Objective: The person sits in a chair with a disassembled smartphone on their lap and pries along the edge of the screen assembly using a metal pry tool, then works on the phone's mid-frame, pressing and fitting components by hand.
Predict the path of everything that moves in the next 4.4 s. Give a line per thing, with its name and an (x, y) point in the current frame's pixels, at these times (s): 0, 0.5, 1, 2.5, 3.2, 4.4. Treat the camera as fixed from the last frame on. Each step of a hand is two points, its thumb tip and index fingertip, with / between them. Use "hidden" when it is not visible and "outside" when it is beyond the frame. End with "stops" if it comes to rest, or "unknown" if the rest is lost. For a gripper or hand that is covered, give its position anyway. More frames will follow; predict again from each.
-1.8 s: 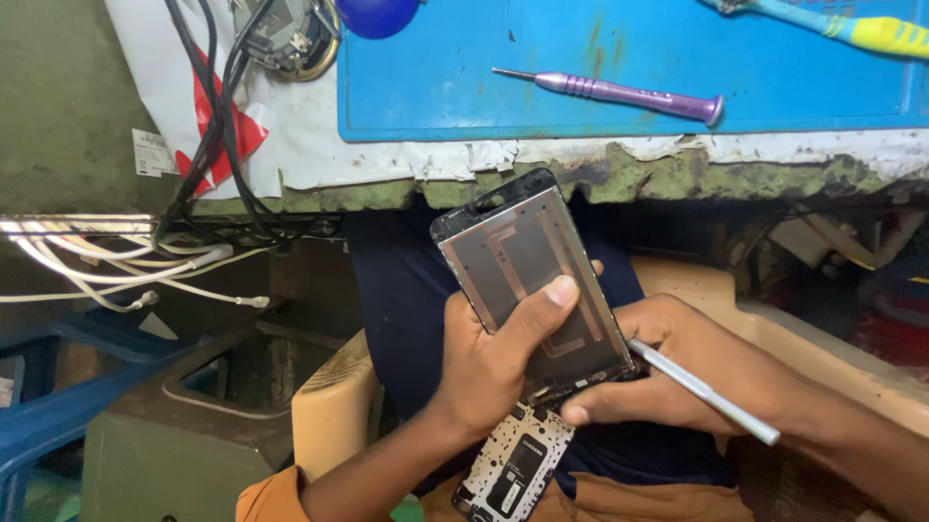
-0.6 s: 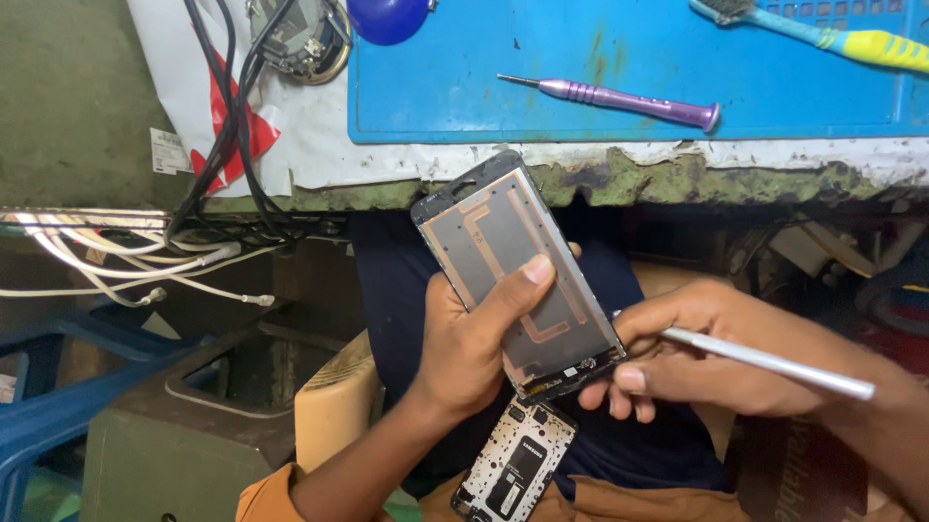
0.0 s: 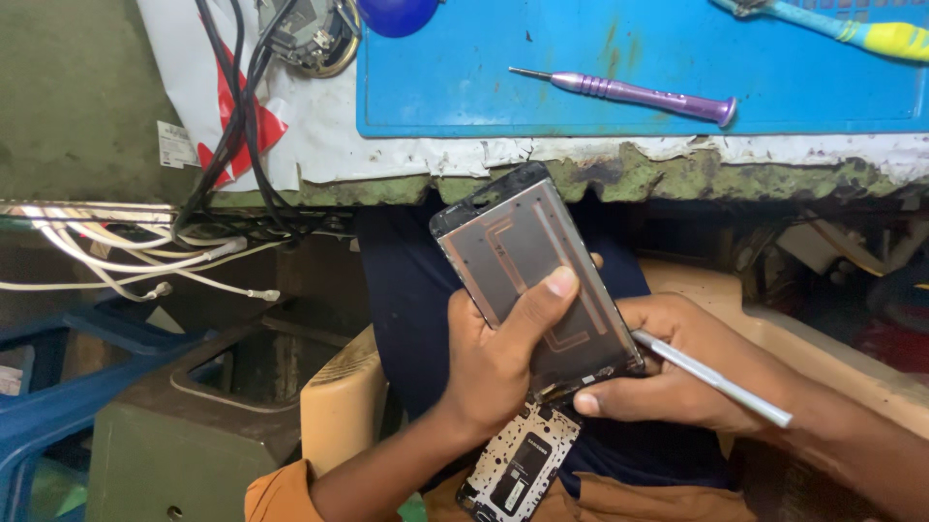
smartphone screen assembly: (534, 281) (524, 279) (512, 269) (507, 271) (525, 280) (571, 386)
silver scalpel pry tool: (697, 368) (712, 373) (726, 359) (689, 381) (769, 314) (776, 398)
left hand: (561, 277)/(583, 265) (550, 273)/(572, 257) (527, 257)/(547, 235) (512, 257)/(511, 215) (475, 296)/(470, 276) (597, 362)/(562, 369)
right hand: (588, 406)/(560, 370) (590, 395)/(568, 369) (614, 397)/(581, 348) (577, 394)/(552, 302) (655, 303)/(628, 275) (693, 352)/(656, 373)

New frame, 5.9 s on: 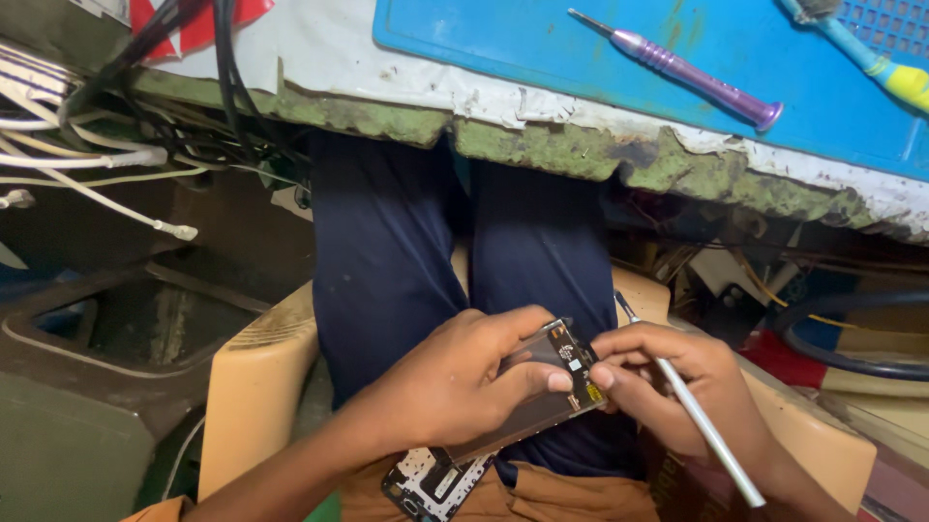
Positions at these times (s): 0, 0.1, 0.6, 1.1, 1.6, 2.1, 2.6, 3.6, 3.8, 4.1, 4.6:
smartphone screen assembly: (517, 394) (519, 397) (527, 396) (535, 415) (540, 423) (530, 411) (531, 422) (542, 439) (540, 434) (535, 430) (544, 450)
silver scalpel pry tool: (688, 399) (683, 398) (699, 388) (675, 396) (678, 391) (696, 386) (669, 402) (684, 407) (678, 413) (707, 397) (690, 422)
left hand: (565, 379)/(534, 368) (571, 381)/(541, 366) (573, 379)/(545, 365) (589, 404)/(558, 387) (597, 413)/(578, 386) (584, 398)/(549, 385) (590, 415)/(560, 395) (600, 435)/(569, 410) (592, 431)/(566, 412) (593, 427)/(569, 403) (596, 450)/(580, 422)
right hand: (605, 378)/(590, 361) (598, 376)/(595, 369) (619, 353)/(599, 343) (599, 346)/(599, 360) (596, 351)/(602, 375) (606, 375)/(597, 356) (606, 368)/(605, 362) (611, 375)/(616, 371) (612, 353)/(627, 378) (620, 362)/(604, 352) (609, 351)/(626, 400)

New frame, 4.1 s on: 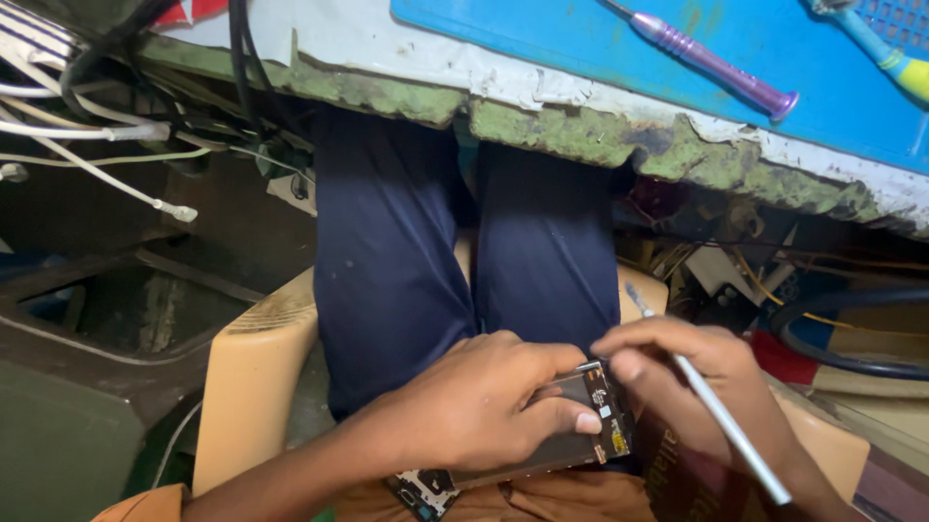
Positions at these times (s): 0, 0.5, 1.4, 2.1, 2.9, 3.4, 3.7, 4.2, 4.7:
smartphone screen assembly: (534, 423) (542, 443) (529, 427) (521, 408) (518, 422) (501, 388) (505, 389) (510, 394) (512, 389)
silver scalpel pry tool: (705, 393) (686, 418) (677, 408) (681, 397) (673, 393) (695, 404) (695, 405) (673, 411) (692, 407)
left hand: (593, 419)/(569, 396) (596, 443)/(580, 415) (589, 422)/(556, 398) (578, 401)/(549, 397) (571, 412)/(552, 403) (559, 361)/(539, 365) (558, 362)/(535, 367) (568, 369)/(541, 370) (569, 363)/(549, 367)
right hand: (619, 357)/(604, 347) (608, 346)/(623, 395) (595, 379)/(595, 386) (599, 383)/(589, 379) (592, 398)/(596, 394) (615, 421)/(587, 359) (611, 402)/(590, 365) (604, 380)/(600, 374) (614, 381)/(602, 366)

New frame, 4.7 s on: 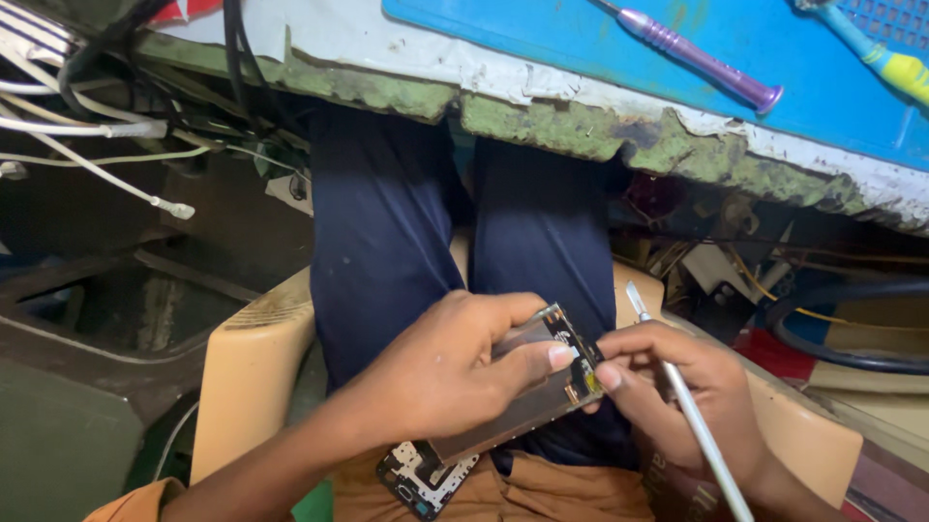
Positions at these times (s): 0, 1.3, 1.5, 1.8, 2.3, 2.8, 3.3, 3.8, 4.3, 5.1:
smartphone screen assembly: (508, 384) (518, 325) (524, 327) (520, 325) (527, 331) (542, 354) (538, 349) (542, 357) (554, 371) (542, 357)
silver scalpel pry tool: (687, 402) (649, 395) (658, 388) (654, 388) (669, 385) (660, 394) (659, 387) (675, 384) (654, 382) (666, 384)
left hand: (563, 357)/(543, 361) (508, 267)/(518, 262) (510, 261)/(521, 257) (506, 260)/(517, 257) (515, 268)/(525, 263) (539, 291)/(547, 287) (535, 289)/(542, 281) (539, 285)/(547, 285) (558, 313)/(560, 305) (580, 344)/(549, 283)
right hand: (609, 376)/(597, 362) (577, 352)/(572, 341) (595, 337)/(572, 333) (578, 362)/(567, 339) (612, 334)/(576, 338) (601, 338)/(577, 358) (590, 348)/(575, 353) (626, 338)/(585, 348) (616, 327)/(580, 340) (594, 347)/(587, 333)

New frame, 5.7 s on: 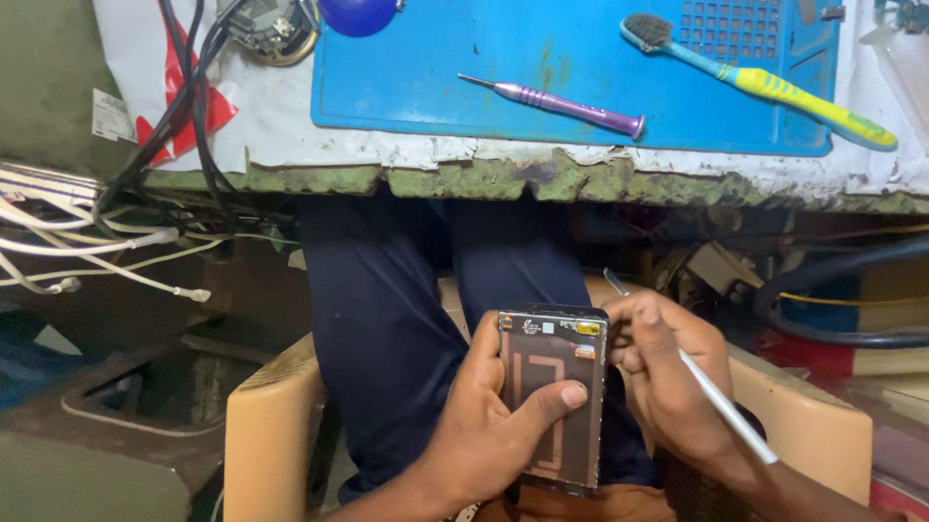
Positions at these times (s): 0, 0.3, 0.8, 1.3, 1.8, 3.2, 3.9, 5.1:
smartphone screen assembly: (549, 399) (550, 402) (543, 400) (555, 409) (558, 411) (533, 381) (532, 391) (556, 411)
silver scalpel pry tool: (688, 367) (677, 372) (684, 374) (678, 373) (691, 373) (703, 382) (670, 403) (695, 379)
left hand: (580, 386)/(553, 339) (581, 392)/(556, 349) (567, 385)/(545, 337) (583, 395)/(559, 352) (588, 403)/(567, 351) (566, 360)/(534, 370) (578, 379)/(526, 385) (593, 412)/(552, 398)
right hand: (642, 306)/(595, 327) (615, 320)/(601, 334) (606, 344)/(588, 322) (618, 309)/(594, 337) (625, 328)/(605, 332) (614, 366)/(594, 348) (600, 366)/(602, 376) (620, 327)/(606, 359)

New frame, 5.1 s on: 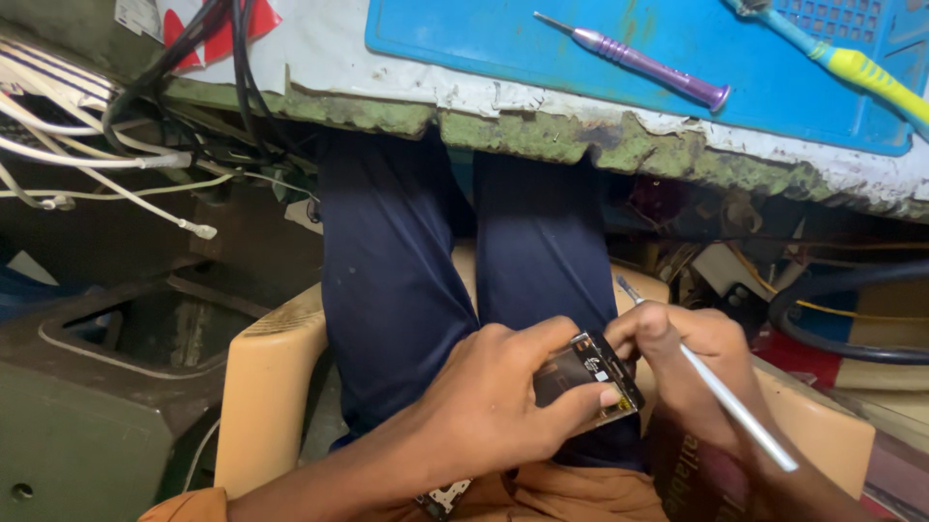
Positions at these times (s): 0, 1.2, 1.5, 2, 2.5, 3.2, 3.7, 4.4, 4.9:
smartphone screen assembly: (563, 391) (559, 391) (563, 399) (531, 402) (541, 392) (542, 396) (541, 393) (546, 396) (555, 401)
silver scalpel pry tool: (705, 374) (698, 379) (705, 374) (757, 428) (706, 445) (699, 440) (699, 440) (696, 440) (710, 407)
left hand: (606, 396)/(562, 379) (605, 395)/(568, 374) (609, 405)/(572, 383) (597, 394)/(563, 382) (587, 396)/(546, 375) (589, 399)/(549, 381) (593, 399)/(552, 376) (594, 398)/(556, 374) (596, 409)/(561, 372)
right hand: (635, 315)/(616, 345) (614, 355)/(600, 330) (628, 324)/(602, 334) (674, 381)/(679, 341) (629, 399)/(626, 372) (611, 394)/(617, 360) (621, 385)/(630, 363) (624, 387)/(634, 366) (615, 375)/(605, 334)

